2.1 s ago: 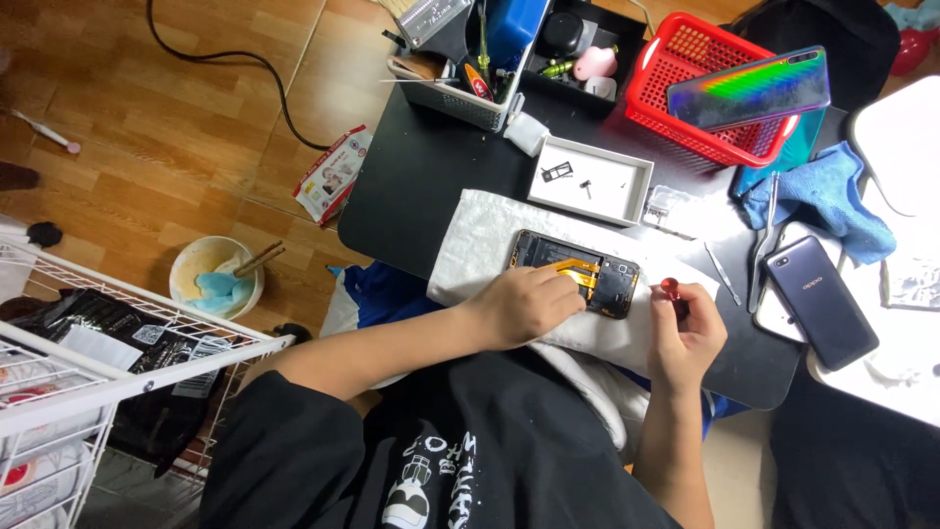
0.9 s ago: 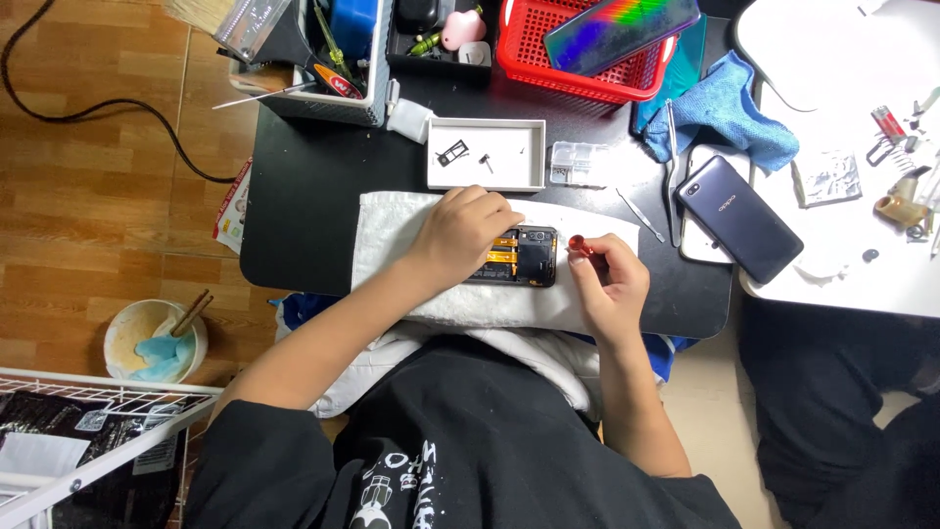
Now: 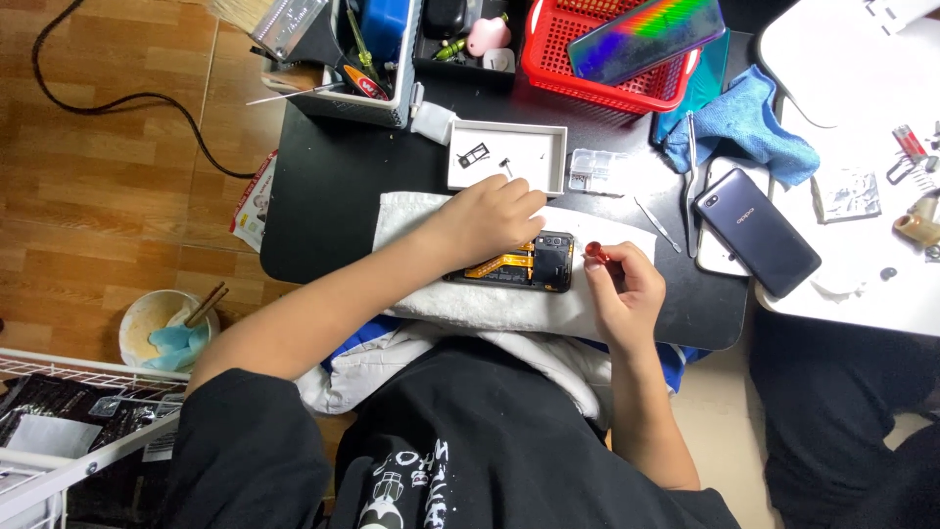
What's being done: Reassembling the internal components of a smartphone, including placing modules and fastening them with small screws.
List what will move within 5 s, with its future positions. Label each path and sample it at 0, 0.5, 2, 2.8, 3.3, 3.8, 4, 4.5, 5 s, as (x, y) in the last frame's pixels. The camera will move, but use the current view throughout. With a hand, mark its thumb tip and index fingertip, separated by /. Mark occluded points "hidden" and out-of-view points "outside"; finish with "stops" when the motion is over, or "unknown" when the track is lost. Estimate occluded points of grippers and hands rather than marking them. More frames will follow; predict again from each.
red precision screwdriver: (599, 257) (599, 256) (595, 256) (591, 254) (590, 251) (588, 253) (588, 252) (633, 253) (596, 246)
left hand: (528, 213)/(524, 224) (540, 200)/(533, 214) (529, 232)/(531, 234) (530, 241)/(537, 237) (531, 242)/(541, 233) stops
right hand: (587, 254)/(586, 256) (585, 253)/(585, 255) (585, 255)/(585, 257) (583, 255)/(583, 257) (582, 253)/(582, 255) (583, 253)/(582, 255) (581, 253)/(582, 255) (617, 251)/(604, 250) (589, 240)/(576, 239)

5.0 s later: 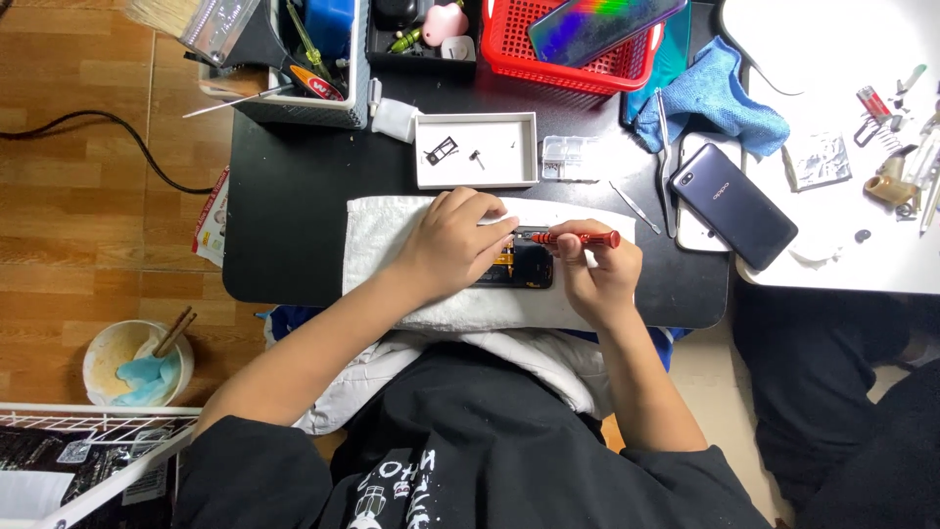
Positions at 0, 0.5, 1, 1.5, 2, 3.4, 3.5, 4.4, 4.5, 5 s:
red precision screwdriver: (573, 238) (565, 237) (571, 235) (574, 234) (579, 232) (559, 246) (560, 245) (526, 288) (524, 292) (533, 310)
left hand: (509, 236)/(514, 226) (507, 236)/(514, 226) (508, 236)/(513, 226) (507, 237)/(517, 228) (506, 236)/(513, 232) (504, 256)/(504, 235) (503, 257)/(503, 237) (499, 254)/(501, 239) stops
right hand: (565, 233)/(552, 232) (561, 230)/(548, 229) (565, 230)/(552, 226) (570, 225)/(557, 224) (573, 226)/(559, 225) (546, 245)/(538, 238) (547, 245)/(539, 238) (521, 284)/(515, 280) (524, 297)/(512, 285) (519, 310)/(517, 292)

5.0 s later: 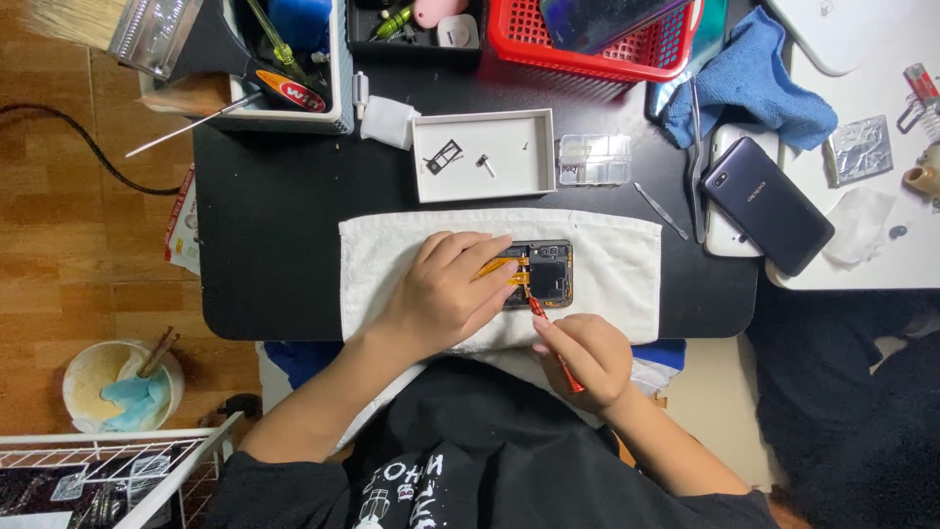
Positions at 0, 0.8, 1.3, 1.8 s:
red precision screwdriver: (552, 342) (560, 308) (585, 307) (603, 304)
left hand: (512, 284)/(515, 267) (515, 283)/(517, 263) (503, 267)/(518, 257) (507, 233)/(505, 270)
right hand: (537, 341)/(535, 323) (543, 304)/(539, 287) (572, 307)/(561, 281) (593, 304)/(584, 282)

